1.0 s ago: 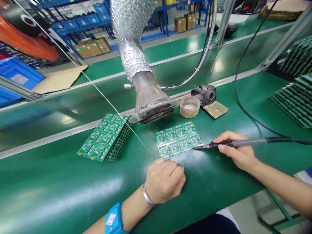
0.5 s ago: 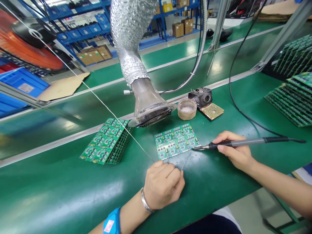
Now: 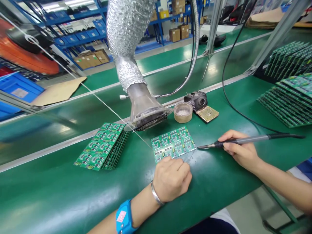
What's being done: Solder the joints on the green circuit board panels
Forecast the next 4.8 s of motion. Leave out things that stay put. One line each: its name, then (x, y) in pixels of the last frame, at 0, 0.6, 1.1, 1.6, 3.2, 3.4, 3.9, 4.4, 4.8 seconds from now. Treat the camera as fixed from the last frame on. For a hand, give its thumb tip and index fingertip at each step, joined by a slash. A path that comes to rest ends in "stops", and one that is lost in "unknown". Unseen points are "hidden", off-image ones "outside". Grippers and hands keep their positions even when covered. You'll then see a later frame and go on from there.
soldering iron: (240, 141) (238, 143) (239, 142) (237, 131) (215, 123) stops
solder wire: (115, 113) (121, 119) (121, 119) (103, 114) (103, 114) (103, 114) (103, 114) (103, 114) (89, 107)
left hand: (187, 166)/(182, 177) (188, 163)/(183, 175) (190, 162)/(185, 171) (192, 181)/(192, 181) unknown
right hand: (224, 144)/(221, 142) (222, 145)/(220, 143) (223, 145)/(221, 143) (220, 126)/(218, 120) (204, 121)/(202, 112) (204, 121)/(201, 112) unknown

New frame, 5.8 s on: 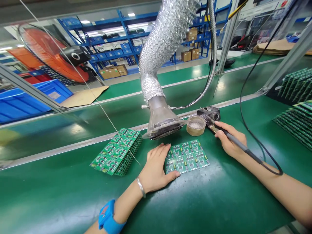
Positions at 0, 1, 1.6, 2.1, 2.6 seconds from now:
soldering iron: (229, 136) (231, 138) (225, 141) stops
green circuit board panel: (186, 157) (194, 148) (192, 151) stops
left hand: (179, 173)/(172, 146) (177, 160)/(174, 150) (180, 163)/(174, 157) stops
right hand: (218, 132)/(216, 124) (213, 138)/(219, 131) (209, 141)/(211, 133) stops

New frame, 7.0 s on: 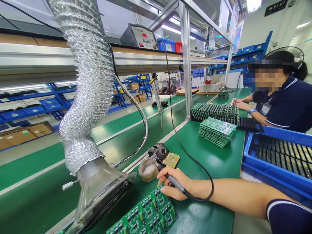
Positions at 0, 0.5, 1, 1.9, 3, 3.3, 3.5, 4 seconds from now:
soldering iron: (172, 179) (172, 180) (173, 189) (169, 187) (182, 180) (177, 174) (177, 177) (176, 182)
green circuit board panel: (145, 218) (143, 218) (137, 226) (136, 218) (146, 223) hidden hidden hidden
right hand: (162, 193)/(159, 179) (159, 191)/(158, 179) (164, 217)/(158, 184) (169, 213)/(155, 187) (174, 192)/(167, 176) (171, 191)/(165, 174) unknown

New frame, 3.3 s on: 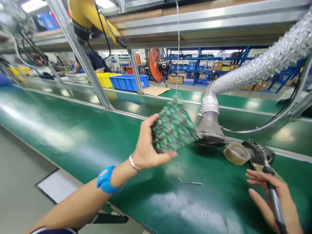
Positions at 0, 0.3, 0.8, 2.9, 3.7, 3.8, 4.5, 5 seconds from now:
soldering iron: (272, 192) (270, 192) (265, 194) hidden (246, 209) (240, 214) (264, 194) (300, 186)
solder wire: (177, 88) (177, 88) (177, 88) (177, 88) (167, 118) (173, 119) (170, 118) (182, 118)
green circuit board panel: (174, 127) (135, 130) (131, 143) stops
green circuit board panel: (167, 133) (167, 133) (170, 134) hidden (217, 182) stops
left hand: (175, 155)/(158, 117) (138, 137)/(125, 129) (161, 154)/(159, 130) (190, 176)/(198, 161) (189, 177)/(187, 181) (194, 187)/(193, 190) (184, 167)/(183, 168) (185, 172)/(187, 175)

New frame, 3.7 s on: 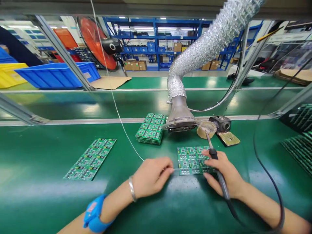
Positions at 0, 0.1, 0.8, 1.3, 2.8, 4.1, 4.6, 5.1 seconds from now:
soldering iron: (219, 174) (215, 180) (229, 157) (247, 140) (212, 174) (215, 172) stops
solder wire: (119, 117) (128, 117) (124, 116) (132, 113) (130, 119) (134, 119) (136, 118) (138, 119)
left hand: (170, 169)/(169, 173) (176, 175)/(176, 178) (163, 161)/(163, 161) (165, 165)/(168, 166) (166, 161)/(168, 160) (170, 162)/(176, 157) (171, 165)/(178, 162) (172, 164)/(179, 161)
right hand: (207, 173)/(204, 163) (204, 176)/(202, 169) (219, 153)/(214, 144) (239, 136)/(234, 135) (196, 168)/(194, 164) (202, 167)/(198, 164) (205, 165)/(202, 162) (204, 166)/(200, 164)

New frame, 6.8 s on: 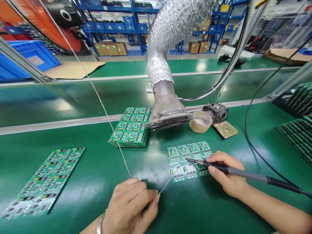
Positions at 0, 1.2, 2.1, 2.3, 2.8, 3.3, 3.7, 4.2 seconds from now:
soldering iron: (232, 170) (232, 172) (235, 174) (245, 171) (247, 166) (243, 170) stops
solder wire: (107, 116) (112, 118) (111, 117) (111, 115) (129, 112) (129, 116) (130, 116) (132, 117)
left hand: (155, 193)/(158, 201) (163, 186)/(165, 191) (169, 183)/(170, 183) (169, 184)/(171, 186) (184, 179)/(183, 185) (182, 178)/(181, 183) (184, 177)/(182, 182) (187, 174)/(184, 180)
right hand: (210, 165)/(209, 163) (210, 167)/(210, 163) (215, 168)/(213, 165) (222, 164)/(220, 161) (224, 161)/(224, 159) (221, 165)/(220, 162) stops

